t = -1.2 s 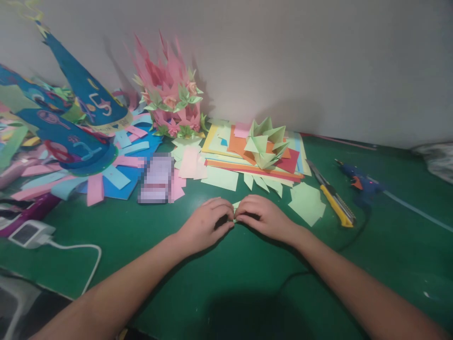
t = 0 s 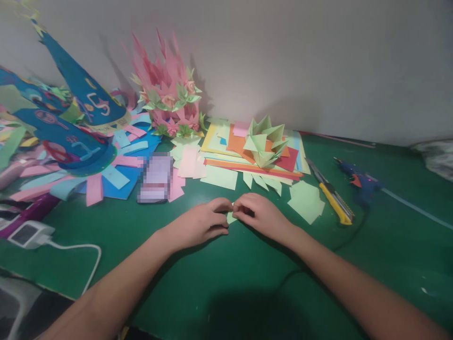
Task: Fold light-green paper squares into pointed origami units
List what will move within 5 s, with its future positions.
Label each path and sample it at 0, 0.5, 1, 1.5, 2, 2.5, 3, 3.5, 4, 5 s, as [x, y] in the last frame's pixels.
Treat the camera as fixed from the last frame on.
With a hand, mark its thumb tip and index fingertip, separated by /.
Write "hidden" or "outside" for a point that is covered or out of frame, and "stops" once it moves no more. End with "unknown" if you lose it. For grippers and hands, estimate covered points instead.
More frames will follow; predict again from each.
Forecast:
left hand: [227, 230]/[226, 234] [227, 231]/[225, 235] [229, 231]/[230, 234] [230, 222]/[225, 217] [229, 210]/[226, 209] [232, 204]/[227, 206] [233, 201]/[229, 203] [229, 199]/[231, 209] [236, 209]/[227, 215] [238, 209]/[231, 215]
right hand: [234, 213]/[238, 216] [235, 212]/[238, 215] [240, 210]/[231, 209] [241, 216]/[231, 211] [232, 218]/[234, 216] [236, 208]/[241, 226] [236, 208]/[241, 229] [235, 213]/[239, 232] [234, 214]/[240, 232] [237, 213]/[233, 216]

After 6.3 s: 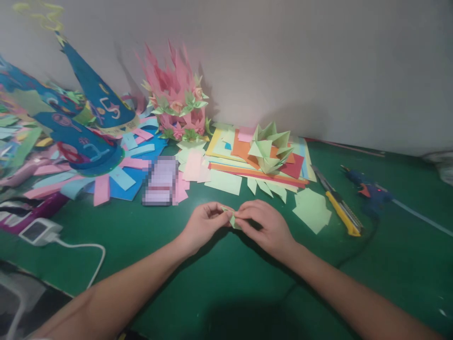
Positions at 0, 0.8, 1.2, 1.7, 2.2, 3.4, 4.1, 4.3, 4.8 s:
left hand: [236, 212]/[233, 216] [237, 214]/[237, 213] [238, 216]/[236, 214] [238, 215]/[232, 220] [235, 208]/[235, 216] [234, 217]/[228, 222] [233, 207]/[222, 207] [234, 210]/[226, 208] [237, 214]/[227, 207]

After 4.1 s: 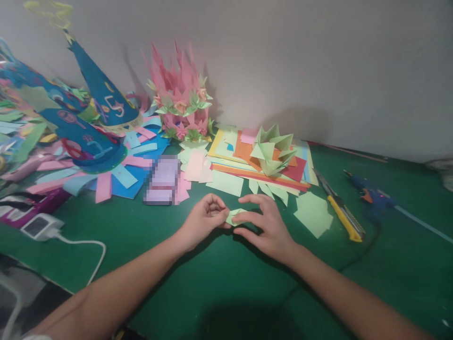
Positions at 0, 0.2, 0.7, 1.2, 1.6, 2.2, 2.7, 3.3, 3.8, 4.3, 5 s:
light-green folded origami unit: [235, 217] [239, 215] [238, 218] [238, 213] [238, 213] [242, 209] [242, 210] [244, 210] [243, 207] [245, 211] [250, 208]
left hand: [235, 208]/[224, 208] [236, 211]/[227, 209] [239, 215]/[229, 208] [237, 217]/[228, 207] [238, 219]/[231, 217] [241, 223]/[230, 212] [242, 224]/[227, 214] [241, 220]/[226, 219] [235, 219]/[238, 216] [235, 220]/[226, 217] [232, 219]/[230, 219]
right hand: [237, 225]/[236, 221] [240, 221]/[234, 221] [241, 224]/[238, 228] [240, 219]/[239, 221] [241, 216]/[241, 220] [240, 215]/[251, 209] [238, 218]/[242, 223] [241, 214]/[246, 224] [242, 212]/[243, 224] [238, 220]/[242, 220] [245, 208]/[249, 216]

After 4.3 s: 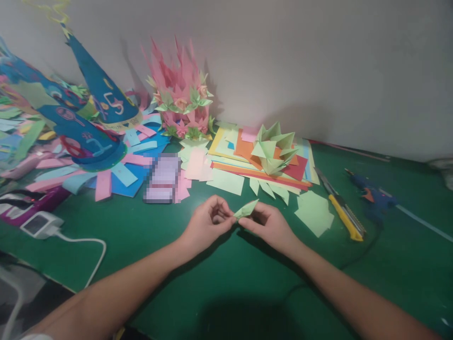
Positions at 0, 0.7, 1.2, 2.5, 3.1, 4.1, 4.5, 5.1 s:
light-green folded origami unit: [246, 210] [250, 207] [250, 208] [252, 209] [251, 212] [270, 188] [253, 187] [248, 183]
light-green paper sheet: [227, 182] [227, 182] [227, 182] [227, 182] [227, 182] [227, 182] [228, 194] [230, 215]
left hand: [236, 219]/[226, 215] [233, 218]/[231, 218] [229, 220]/[232, 223] [243, 227]/[236, 212] [244, 221]/[233, 223] [231, 214]/[233, 220] [234, 217]/[235, 199] [230, 218]/[229, 219]
right hand: [239, 219]/[242, 219] [246, 207]/[250, 215] [245, 209]/[249, 216] [245, 209]/[252, 214] [238, 218]/[239, 224] [271, 186]/[271, 196] [257, 188]/[248, 188] [246, 191]/[248, 181]

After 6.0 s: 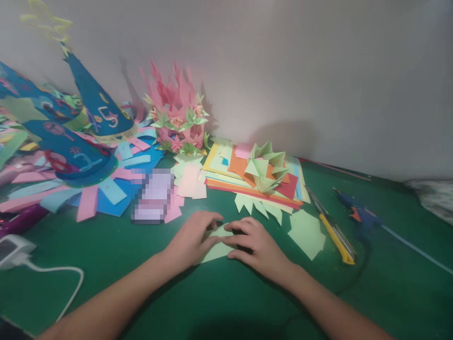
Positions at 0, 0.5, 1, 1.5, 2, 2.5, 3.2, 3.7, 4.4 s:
light-green paper sheet: [218, 244] [220, 242] [223, 242] [233, 239] [233, 240] [234, 241] [231, 243] stops
left hand: [218, 237]/[222, 221] [222, 231]/[224, 231] [229, 240]/[223, 238] [235, 239]/[225, 234] [233, 236]/[225, 230] [235, 237]/[225, 232] [232, 237]/[228, 234] [228, 236]/[233, 233] [227, 238]/[237, 234]
right hand: [228, 253]/[223, 243] [238, 233]/[235, 238] [238, 231]/[243, 208] [233, 239]/[234, 240] [232, 237]/[234, 238] [233, 240]/[235, 241] [237, 226]/[242, 233] [236, 229]/[247, 235] [238, 225]/[242, 233]

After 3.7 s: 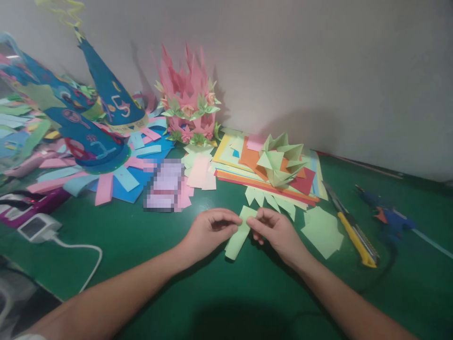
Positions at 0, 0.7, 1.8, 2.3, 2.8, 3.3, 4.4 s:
light-green paper sheet: [240, 233] [238, 235] [229, 226] stops
left hand: [237, 228]/[242, 225] [237, 230]/[246, 227] [228, 221]/[238, 221] [231, 222]/[237, 222] [220, 232]/[235, 221] [219, 237]/[235, 221] [217, 237]/[235, 222]
right hand: [246, 221]/[257, 228] [248, 218]/[252, 226] [243, 228]/[233, 225] [238, 247]/[230, 243] [233, 256]/[221, 246] [234, 257]/[221, 247] [235, 266]/[223, 261]

